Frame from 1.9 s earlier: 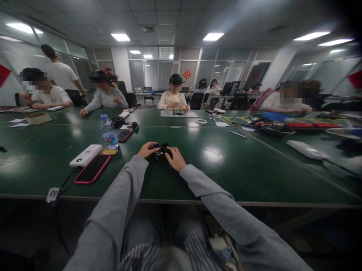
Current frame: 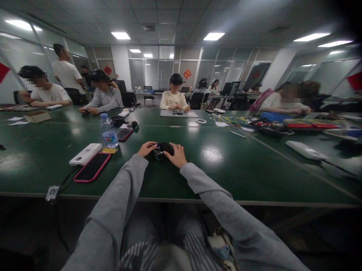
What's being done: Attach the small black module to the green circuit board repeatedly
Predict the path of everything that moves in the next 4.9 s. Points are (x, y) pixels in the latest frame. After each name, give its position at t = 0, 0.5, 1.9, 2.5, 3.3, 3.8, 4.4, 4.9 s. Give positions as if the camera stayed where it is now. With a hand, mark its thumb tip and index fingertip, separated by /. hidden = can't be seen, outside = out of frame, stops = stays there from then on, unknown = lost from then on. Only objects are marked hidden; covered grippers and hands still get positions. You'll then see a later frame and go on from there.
green circuit board: (158, 153) (158, 153) (158, 152) (155, 147) (157, 151) (157, 151) (157, 151) (161, 145)
small black module: (166, 148) (167, 148) (167, 148) (171, 149) (203, 143) (226, 151) (292, 175) (292, 175)
left hand: (158, 146)/(157, 144) (158, 145)/(157, 143) (158, 145)/(157, 142) (152, 139)/(155, 142) (155, 144)/(156, 143) stops
right hand: (166, 152)/(170, 144) (173, 146)/(171, 146) (166, 153)/(169, 144) (153, 159)/(153, 148) (204, 149)/(211, 142) unknown

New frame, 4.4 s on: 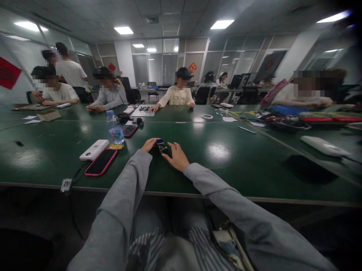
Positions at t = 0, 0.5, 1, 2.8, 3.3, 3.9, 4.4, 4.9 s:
green circuit board: (162, 147) (166, 140) (163, 142) hidden hidden hidden (243, 146) (158, 147)
small black module: (308, 169) (308, 169) (308, 169) (308, 169) (308, 169) (256, 157) (241, 153) (155, 151)
right hand: (168, 152)/(172, 141) (170, 139)/(165, 141) (159, 144)/(162, 143) unknown

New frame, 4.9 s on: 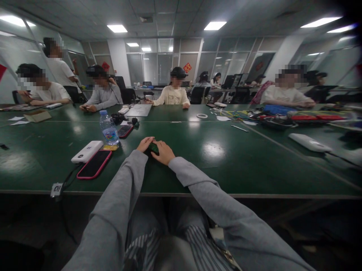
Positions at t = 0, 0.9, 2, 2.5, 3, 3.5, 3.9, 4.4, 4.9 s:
green circuit board: (153, 147) (159, 145) (158, 143) (163, 143) (162, 145) (161, 146) (161, 146) hidden hidden
small black module: (151, 151) (159, 150) (158, 148) (160, 135) (159, 136) (160, 138) (159, 137) (160, 138) (161, 143)
left hand: (154, 137)/(155, 138) (153, 136)/(155, 138) (153, 134)/(156, 137) (159, 142)/(160, 139) (160, 142)/(159, 140) (159, 142)/(159, 142) (160, 143)/(160, 143) (161, 144)/(159, 145) (153, 136)/(154, 140)
right hand: (152, 153)/(154, 143) (163, 151)/(164, 145) (161, 149)/(161, 143) (167, 137)/(164, 140) (167, 138)/(161, 141) (162, 141)/(160, 143) (162, 142)/(161, 143) (163, 142)/(164, 140) (164, 143)/(167, 142)

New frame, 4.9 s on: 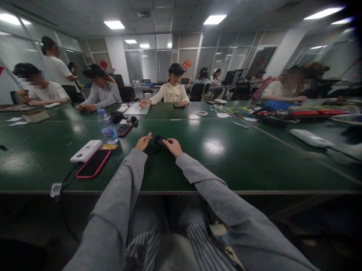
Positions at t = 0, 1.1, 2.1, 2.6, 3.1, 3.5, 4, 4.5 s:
small black module: (161, 142) (161, 135) (186, 136) (224, 144) (308, 161) stops
right hand: (164, 141)/(166, 140) (162, 142)/(165, 131) (187, 141)/(191, 131) unknown

